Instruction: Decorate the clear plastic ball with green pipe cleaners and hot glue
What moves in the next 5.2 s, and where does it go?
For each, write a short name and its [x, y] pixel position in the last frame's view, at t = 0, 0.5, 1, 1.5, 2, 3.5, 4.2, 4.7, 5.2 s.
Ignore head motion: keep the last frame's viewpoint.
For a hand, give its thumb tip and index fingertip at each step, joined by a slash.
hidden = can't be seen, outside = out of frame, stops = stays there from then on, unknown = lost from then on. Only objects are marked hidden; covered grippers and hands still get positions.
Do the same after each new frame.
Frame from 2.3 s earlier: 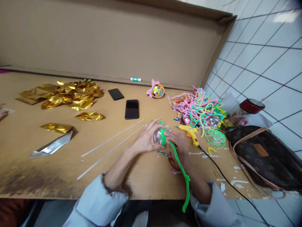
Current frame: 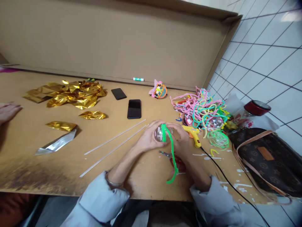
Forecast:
yellow hot glue gun: [192, 132] [192, 132] [190, 130] [192, 129] [186, 125] stops
right hand: [169, 131]/[166, 127] [170, 132]/[166, 131] [187, 132]/[196, 133] [192, 132]/[199, 131] [185, 130]/[190, 126] stops

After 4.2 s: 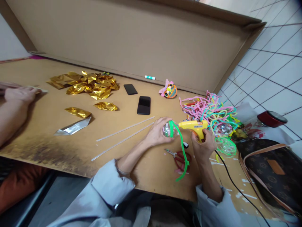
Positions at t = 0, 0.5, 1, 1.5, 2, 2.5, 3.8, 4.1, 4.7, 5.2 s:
yellow hot glue gun: [194, 127] [195, 127] [194, 127] [194, 126] [194, 126] [195, 127] [196, 134] [201, 136] stops
right hand: [194, 131]/[199, 131] [194, 131]/[199, 131] [193, 131]/[199, 131] [194, 131]/[198, 131] [194, 132]/[199, 131] [195, 132]/[199, 131] [189, 132]/[191, 126] [179, 133]/[175, 128] [181, 135]/[174, 133] [179, 136]/[173, 134]

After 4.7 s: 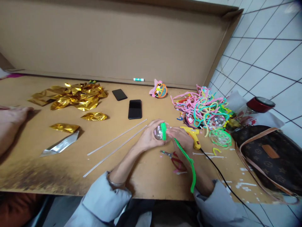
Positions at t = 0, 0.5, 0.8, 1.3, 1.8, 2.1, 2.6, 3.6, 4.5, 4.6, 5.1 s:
right hand: [172, 135]/[166, 134] [171, 136]/[165, 135] [170, 137]/[164, 136] [169, 137]/[163, 136] [168, 137]/[163, 135] [168, 137]/[164, 135] [170, 137]/[164, 135] [170, 136]/[163, 135] [159, 144]/[168, 115] [158, 144]/[166, 115] [160, 143]/[168, 114]

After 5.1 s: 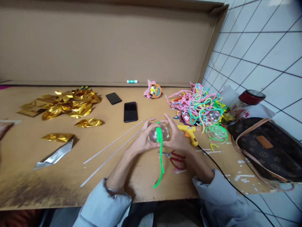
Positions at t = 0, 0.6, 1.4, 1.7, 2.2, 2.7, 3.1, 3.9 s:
right hand: [157, 143]/[163, 114] [166, 136]/[161, 121] [167, 128]/[158, 125] [167, 129]/[161, 126] [163, 137]/[160, 127] [166, 132]/[162, 132] stops

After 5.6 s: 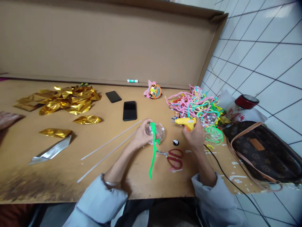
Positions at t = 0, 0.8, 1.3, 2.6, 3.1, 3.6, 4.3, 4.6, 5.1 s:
yellow hot glue gun: [186, 122] [176, 124] stops
right hand: [185, 127]/[195, 118] [177, 129]/[187, 113] [178, 128]/[188, 113] [180, 128]/[184, 115] [179, 129]/[184, 114] [178, 129]/[184, 114] [178, 128]/[182, 115] [180, 129]/[184, 116] [179, 128]/[187, 114]

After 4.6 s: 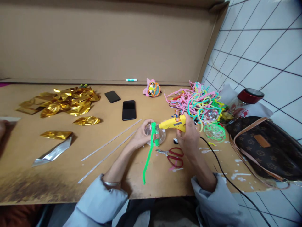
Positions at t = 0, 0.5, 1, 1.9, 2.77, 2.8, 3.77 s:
yellow hot glue gun: [175, 122] [175, 122] [175, 123] [176, 123] [175, 126] [175, 126] [186, 123]
right hand: [179, 127]/[184, 113] [179, 126]/[187, 112] [180, 127]/[185, 112] [180, 129]/[180, 125] [180, 130]/[178, 129] [179, 130]/[178, 129] [186, 126]/[187, 129]

